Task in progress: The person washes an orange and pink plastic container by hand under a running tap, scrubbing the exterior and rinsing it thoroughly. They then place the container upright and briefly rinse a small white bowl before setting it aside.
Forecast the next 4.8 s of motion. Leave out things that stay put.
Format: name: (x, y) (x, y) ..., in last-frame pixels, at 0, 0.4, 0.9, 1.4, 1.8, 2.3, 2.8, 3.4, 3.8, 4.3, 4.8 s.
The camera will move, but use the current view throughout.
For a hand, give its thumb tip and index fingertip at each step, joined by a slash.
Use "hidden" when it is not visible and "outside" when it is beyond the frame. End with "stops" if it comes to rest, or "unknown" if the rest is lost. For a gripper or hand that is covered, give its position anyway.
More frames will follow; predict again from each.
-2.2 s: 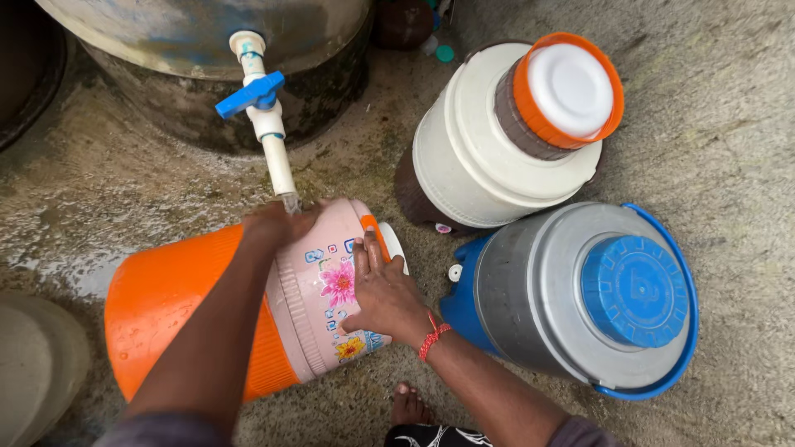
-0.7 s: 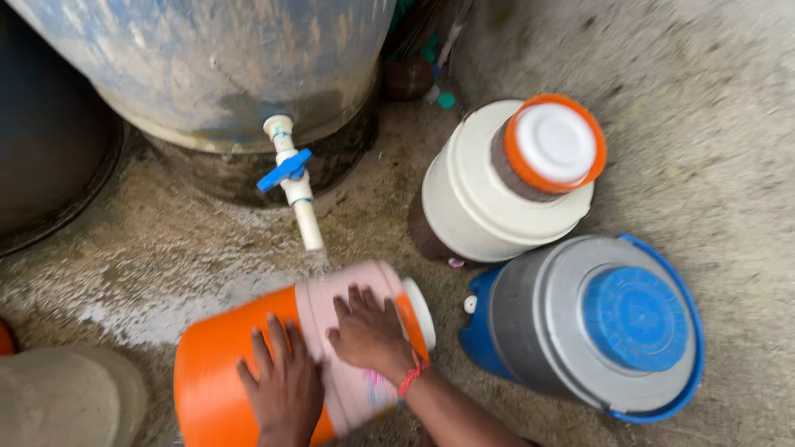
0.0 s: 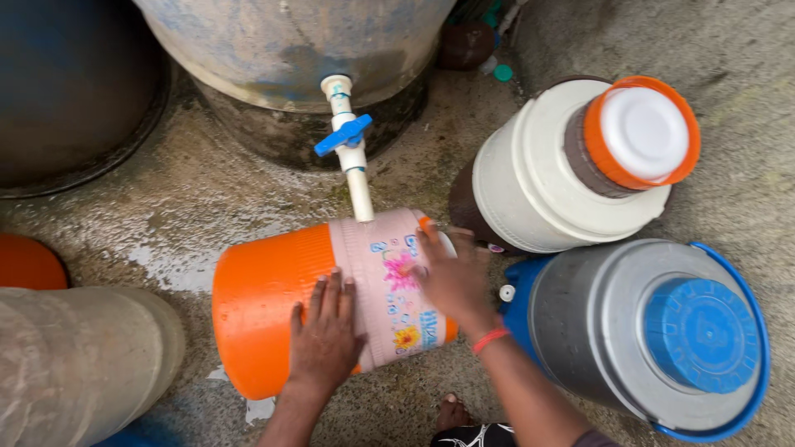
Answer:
orange and pink plastic water jug: (335, 302) (338, 299) (304, 310) (317, 293) (320, 296) (319, 296) (315, 295) (316, 284) (314, 274) (319, 274) (316, 300)
left hand: (364, 339)/(348, 281) (256, 294)/(212, 328) (204, 293)/(207, 309) (331, 306)/(286, 253) (358, 327)/(320, 268) (359, 326)/(324, 270) (357, 325)/(323, 268) (350, 296)/(305, 255) (329, 291)/(297, 253) (213, 286)/(210, 304) (205, 282)/(203, 297)
right hand: (409, 271)/(419, 231) (416, 259)/(460, 240) (396, 260)/(405, 253) (404, 250)/(437, 227) (380, 280)/(377, 244) (390, 247)/(399, 217) (385, 256)/(406, 223) (412, 255)/(443, 236) (379, 277)/(398, 225) (414, 278)/(453, 245) (415, 247)/(415, 253)

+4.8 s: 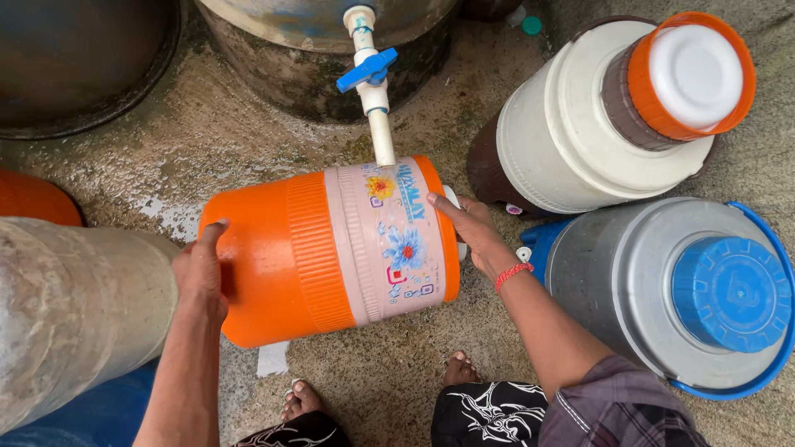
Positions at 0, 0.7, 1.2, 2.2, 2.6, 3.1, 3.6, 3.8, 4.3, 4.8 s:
left hand: (220, 225)/(218, 242) (352, 267)/(319, 198) (363, 289)/(318, 214) (370, 296)/(320, 215) (381, 289)/(328, 215) (374, 281)/(325, 212) (369, 294)/(324, 223) (369, 292)/(324, 223) (375, 303)/(332, 236) (371, 290)/(323, 223)
right hand: (432, 200)/(431, 209) (352, 266)/(344, 219) (348, 243)/(352, 202) (352, 237)/(345, 201) (368, 169)/(395, 173) (371, 245)/(359, 210) (376, 244)/(375, 200) (390, 307)/(380, 264) (359, 176)/(367, 160) (381, 230)/(365, 197)

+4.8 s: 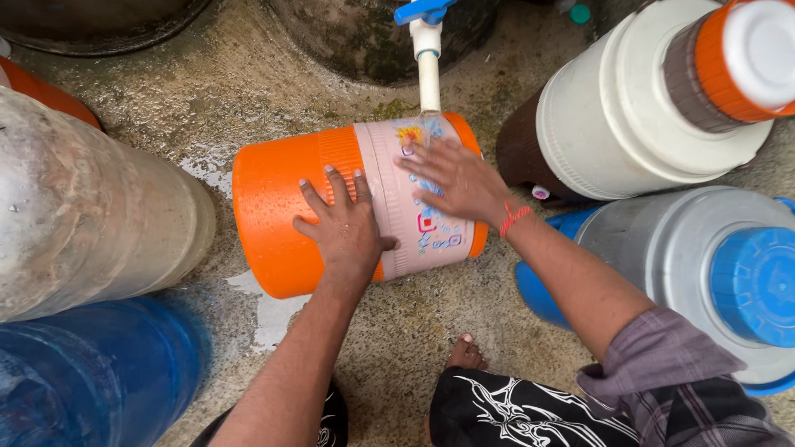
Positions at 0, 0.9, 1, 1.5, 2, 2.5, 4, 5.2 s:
orange and pink plastic water jug: (360, 204) (375, 212) (371, 212) (370, 207) (369, 206) (366, 207) (365, 185) (388, 205)
left hand: (396, 249)/(356, 174) (409, 258)/(373, 186) (409, 260)/(370, 187) (402, 251)/(364, 178) (395, 254)/(360, 179) (403, 250)/(356, 179) (436, 153)/(423, 121) (431, 197)/(386, 149)
right hand: (414, 188)/(401, 152) (432, 145)/(433, 132) (418, 133)/(434, 154) (410, 212)/(399, 176) (378, 168)/(381, 134) (407, 130)/(406, 115) (436, 249)/(445, 209) (394, 234)/(402, 224)

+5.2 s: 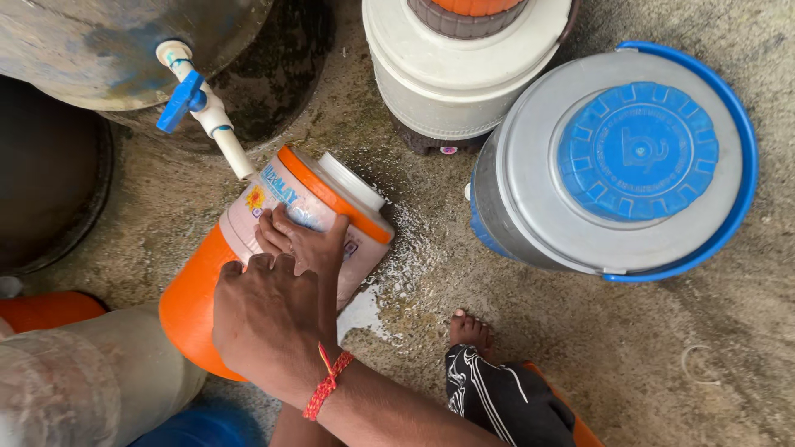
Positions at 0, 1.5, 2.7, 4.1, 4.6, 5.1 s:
orange and pink plastic water jug: (273, 261) (291, 277) (275, 270) (245, 289) stops
left hand: (342, 213)/(277, 200) (317, 278)/(279, 241) (343, 310)/(290, 281) (287, 268)/(228, 253) (310, 290)/(271, 240) (323, 292)/(285, 250)
right hand: (235, 309)/(248, 291) (259, 261)/(280, 240) (330, 216)/(350, 151) (321, 220)/(327, 196) (370, 198)/(399, 177) (288, 231)/(298, 191)

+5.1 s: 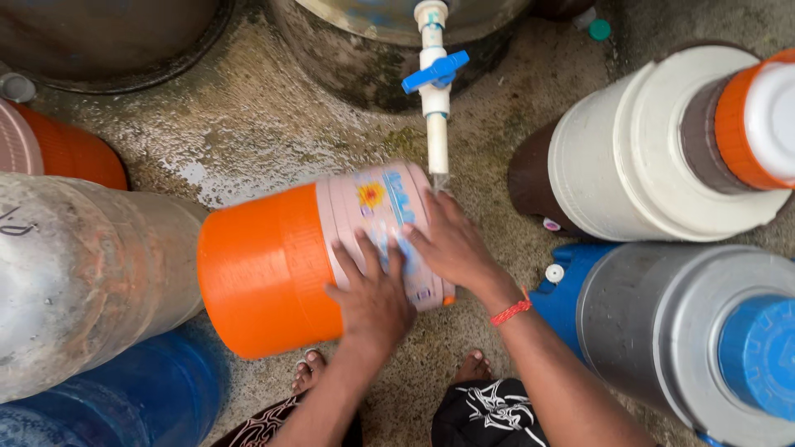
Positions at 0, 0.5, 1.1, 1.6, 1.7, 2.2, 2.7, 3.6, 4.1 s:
orange and pink plastic water jug: (325, 258) (318, 255) (339, 291) (324, 271) (328, 275) (341, 291) (330, 272) (321, 262) (332, 298)
left hand: (407, 303)/(389, 243) (399, 286)/(377, 225) (471, 357)/(416, 299) (396, 304)/(334, 219) (400, 313)/(350, 227) (379, 320)/(380, 277) (366, 272)/(357, 229) (372, 297)/(337, 215) (363, 318)/(372, 281)
right hand: (408, 231)/(428, 194) (407, 239)/(419, 202) (414, 233)/(420, 206) (409, 251)/(425, 218) (410, 249)/(436, 226) (430, 225)/(447, 222) (397, 231)/(429, 195) (378, 233)/(405, 190) (397, 209)/(413, 222)

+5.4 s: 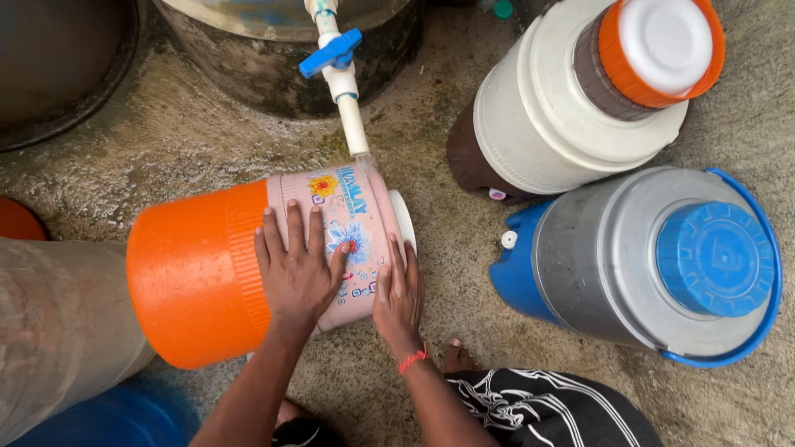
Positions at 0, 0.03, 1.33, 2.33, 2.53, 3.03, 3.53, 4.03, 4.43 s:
orange and pink plastic water jug: (267, 264) (266, 265) (277, 263) (268, 255) (268, 257) (276, 263) (262, 242) (259, 232) (260, 243)
left hand: (346, 244)/(313, 210) (345, 244)/(312, 210) (337, 243)/(309, 212) (328, 217)/(296, 188) (333, 225)/(299, 196) (337, 232)/(306, 205) (312, 181)/(290, 161) (352, 171)/(297, 146) (351, 196)/(328, 161)
right hand: (381, 261)/(391, 229) (381, 253)/(390, 221) (334, 158)/(346, 165) (373, 289)/(397, 239) (364, 231)/(378, 190) (334, 176)/(329, 160) (358, 260)/(367, 211) (394, 185)/(396, 171) (398, 203)/(401, 192)

